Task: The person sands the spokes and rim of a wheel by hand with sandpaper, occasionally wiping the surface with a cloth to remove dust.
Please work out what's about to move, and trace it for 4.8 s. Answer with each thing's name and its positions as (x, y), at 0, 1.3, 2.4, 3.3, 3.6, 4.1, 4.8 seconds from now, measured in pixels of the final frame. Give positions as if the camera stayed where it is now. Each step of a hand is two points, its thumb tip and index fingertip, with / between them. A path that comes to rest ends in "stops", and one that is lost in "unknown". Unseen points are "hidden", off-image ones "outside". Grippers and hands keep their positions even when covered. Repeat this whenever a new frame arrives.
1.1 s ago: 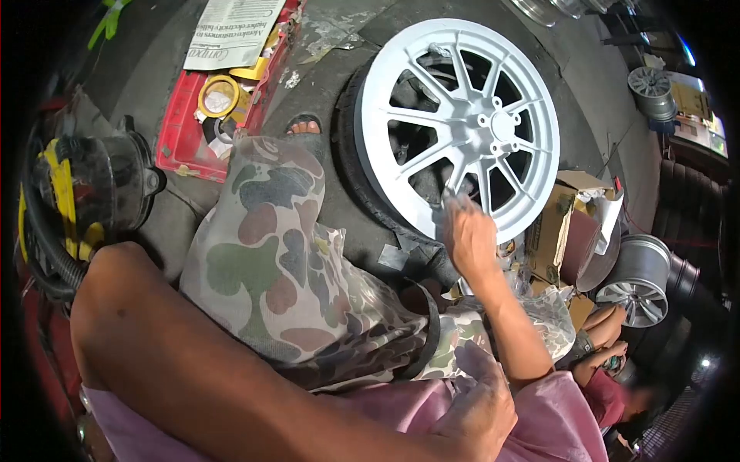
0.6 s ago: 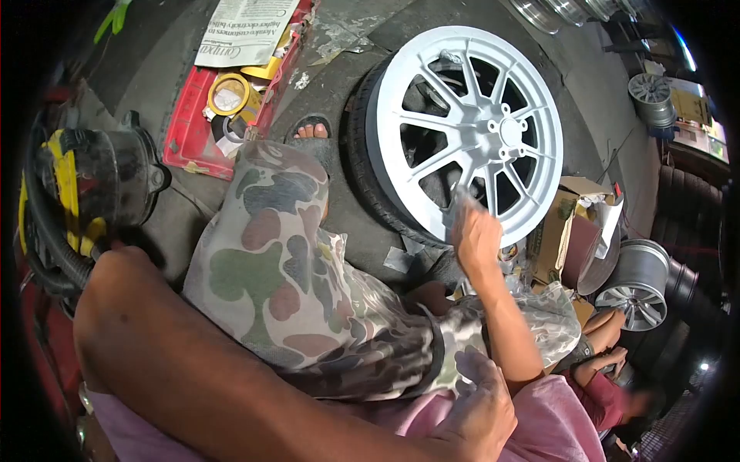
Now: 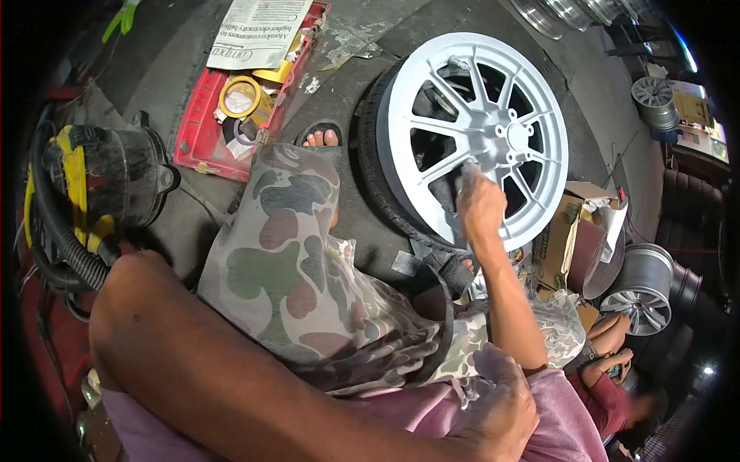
white spoked alloy wheel: (476, 141) (476, 141) (476, 141) (476, 141) (477, 141) (471, 137) (459, 137)
small folded sandpaper piece: (471, 170) (444, 194) (504, 233) (481, 236) (506, 238) (593, 215) (574, 184)
left hand: (459, 422)/(472, 399) (493, 419)/(501, 398) (520, 417)/(520, 407) (423, 237)/(429, 225) (420, 228)/(430, 213) (435, 113)/(427, 97) (410, 75)/(388, 61)
right hand: (467, 185)/(468, 171) (444, 201)/(437, 195) (512, 238)/(505, 231) (484, 244)/(477, 236) (512, 247)/(512, 247) (592, 214)/(583, 210) (578, 180)/(566, 189)

